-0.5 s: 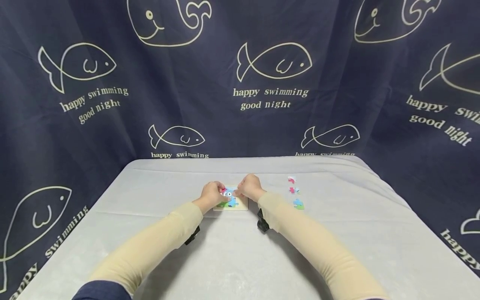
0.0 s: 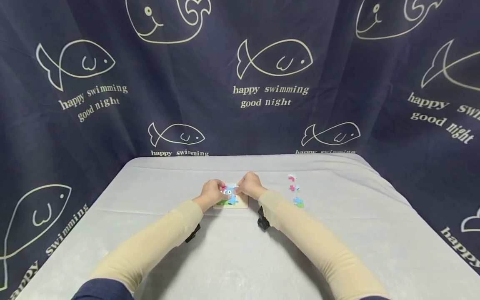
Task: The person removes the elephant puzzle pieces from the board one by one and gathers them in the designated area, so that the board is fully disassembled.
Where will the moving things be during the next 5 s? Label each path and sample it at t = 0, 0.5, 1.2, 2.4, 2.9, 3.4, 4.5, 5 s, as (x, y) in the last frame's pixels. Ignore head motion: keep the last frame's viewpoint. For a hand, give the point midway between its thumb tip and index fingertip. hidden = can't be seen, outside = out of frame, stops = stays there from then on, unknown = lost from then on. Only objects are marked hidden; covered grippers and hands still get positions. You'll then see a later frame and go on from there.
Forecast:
light blue edge puzzle piece: (232, 186) (231, 185) (240, 178) (267, 171) (274, 172) (274, 175) stops
right hand: (240, 191) (240, 186) (251, 177) (278, 171) (287, 172) (287, 174) (297, 169) (289, 171)

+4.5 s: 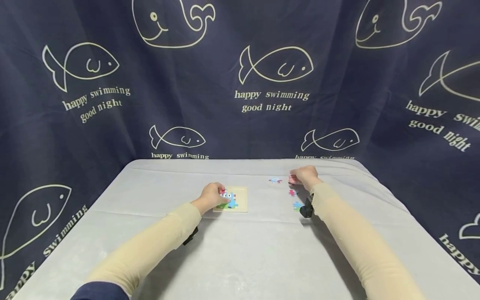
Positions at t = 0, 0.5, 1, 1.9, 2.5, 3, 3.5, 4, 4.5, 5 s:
right hand: (297, 173) (289, 175) (272, 179) (245, 188) (238, 194) (236, 197) (235, 197) (235, 193) (236, 188) (238, 187)

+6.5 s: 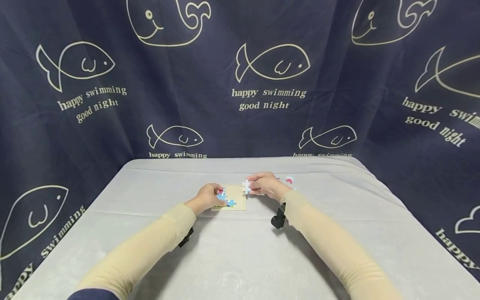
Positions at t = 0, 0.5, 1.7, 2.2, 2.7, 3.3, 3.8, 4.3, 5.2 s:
puzzle piece with elephant eye: (247, 187) (254, 187) (274, 191) stops
right hand: (253, 184) (260, 183) (283, 187) (282, 187) (282, 187) (283, 185) (280, 181) (269, 181) (242, 194)

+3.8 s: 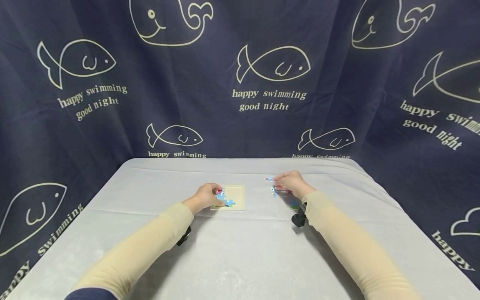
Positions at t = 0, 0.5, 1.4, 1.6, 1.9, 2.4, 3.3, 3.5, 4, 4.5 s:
right hand: (279, 182) (268, 182) (241, 195) (240, 197) (239, 200) (237, 205) (238, 202) (238, 202) (241, 202) (248, 201)

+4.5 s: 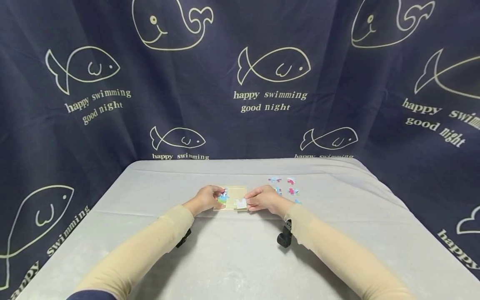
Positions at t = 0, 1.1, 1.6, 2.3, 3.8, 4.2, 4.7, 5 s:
blue and green puzzle piece: (241, 204) (270, 200) (277, 203) (279, 205) stops
right hand: (250, 202) (279, 196) (288, 200) (289, 204) (265, 191) (252, 188) (235, 187) (231, 191)

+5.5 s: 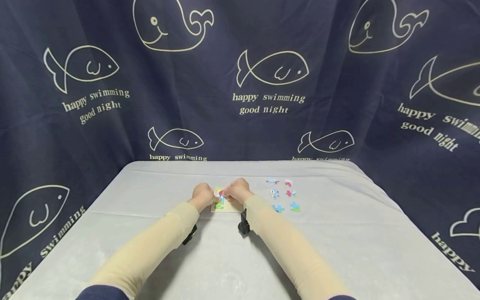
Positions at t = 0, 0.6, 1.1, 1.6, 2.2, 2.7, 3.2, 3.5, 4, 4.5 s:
pink and yellow corner puzzle piece: (221, 193) (220, 192) (221, 192) (220, 191) (221, 190) (222, 186) (229, 184) (236, 181) (249, 179) (253, 180)
right hand: (229, 195) (229, 195) (229, 195) (230, 195) (230, 193) (229, 192) (236, 188) (243, 185) (256, 181) (263, 182)

